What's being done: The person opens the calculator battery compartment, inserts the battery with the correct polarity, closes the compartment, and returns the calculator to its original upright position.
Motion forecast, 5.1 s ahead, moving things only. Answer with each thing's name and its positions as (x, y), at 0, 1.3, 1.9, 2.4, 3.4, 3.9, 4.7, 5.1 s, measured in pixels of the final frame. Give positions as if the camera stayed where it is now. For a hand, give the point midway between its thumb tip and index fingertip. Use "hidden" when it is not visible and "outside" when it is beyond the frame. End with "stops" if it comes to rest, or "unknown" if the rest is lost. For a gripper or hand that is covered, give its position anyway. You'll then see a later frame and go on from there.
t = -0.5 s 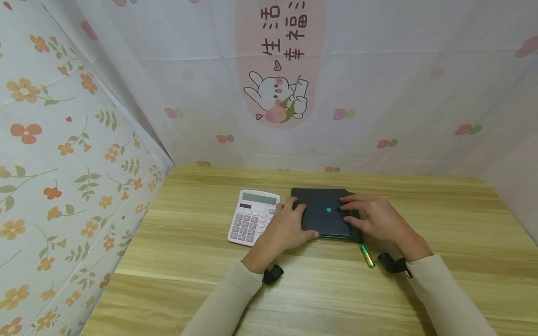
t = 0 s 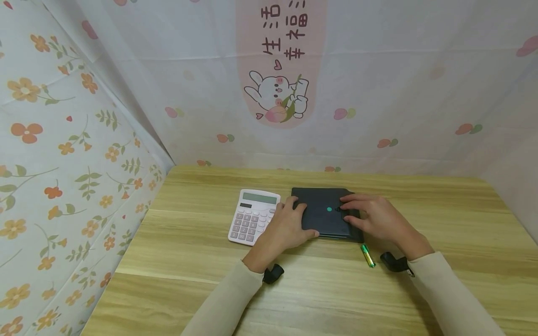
right hand: (347, 216) (347, 216) (348, 216) (347, 215) (354, 197) (354, 195) stops

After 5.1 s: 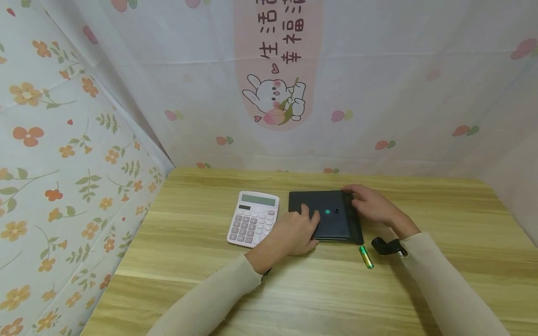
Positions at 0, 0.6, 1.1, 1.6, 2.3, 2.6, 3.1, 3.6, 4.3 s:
large dark gray calculator: (324, 217) (326, 213) (326, 212) (328, 214) (330, 209) (334, 205) (335, 200) (331, 197) (329, 203)
left hand: (320, 227) (319, 220) (316, 222) (312, 226) (311, 219) (314, 218) (312, 213) stops
right hand: (350, 194) (356, 198) (358, 203) (361, 203) (363, 199) (368, 196) (371, 191) (374, 187) (372, 183)

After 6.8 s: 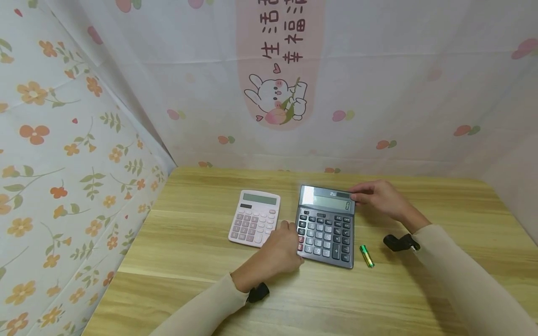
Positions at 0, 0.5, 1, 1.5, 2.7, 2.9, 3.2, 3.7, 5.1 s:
left hand: (300, 247) (302, 247) (305, 246) (306, 245) (306, 257) (307, 257) (308, 258) (307, 252) (245, 225)
right hand: (354, 195) (351, 193) (353, 192) (352, 190) (356, 216) (357, 217) (356, 218) (356, 218) (315, 200)

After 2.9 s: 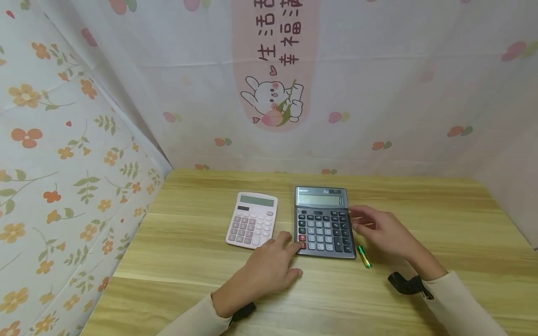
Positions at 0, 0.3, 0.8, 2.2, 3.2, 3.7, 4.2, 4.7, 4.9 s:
left hand: (305, 259) (306, 259) (305, 253) (242, 227) (243, 233) (243, 232) (243, 233) (238, 234) (237, 235)
right hand: (354, 218) (353, 218) (353, 219) (312, 201) (276, 201) (276, 203) (278, 204) (279, 207) (281, 208)

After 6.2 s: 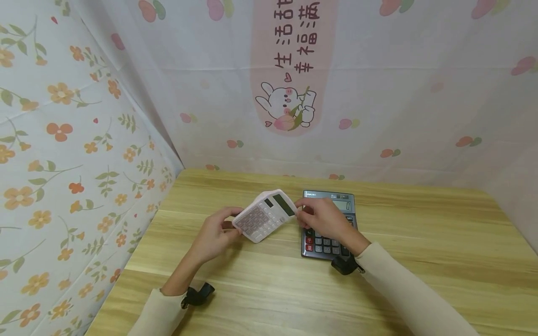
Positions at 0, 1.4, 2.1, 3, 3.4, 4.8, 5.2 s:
small white calculator: (265, 216) (261, 219) (261, 219) (263, 226) stops
right hand: (298, 214) (289, 219) (289, 219) (290, 222) (291, 224) (279, 238) (281, 238)

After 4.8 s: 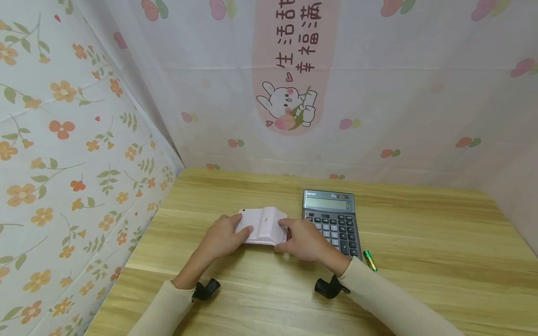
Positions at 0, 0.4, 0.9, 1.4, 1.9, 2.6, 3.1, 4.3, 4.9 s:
left hand: (247, 223) (249, 223) (251, 224) (254, 224) (256, 224) (255, 224) (259, 221) (276, 229) (278, 228)
right hand: (279, 237) (281, 237) (282, 237) (284, 238) (286, 238) (285, 240) (287, 241) (278, 229) (272, 229)

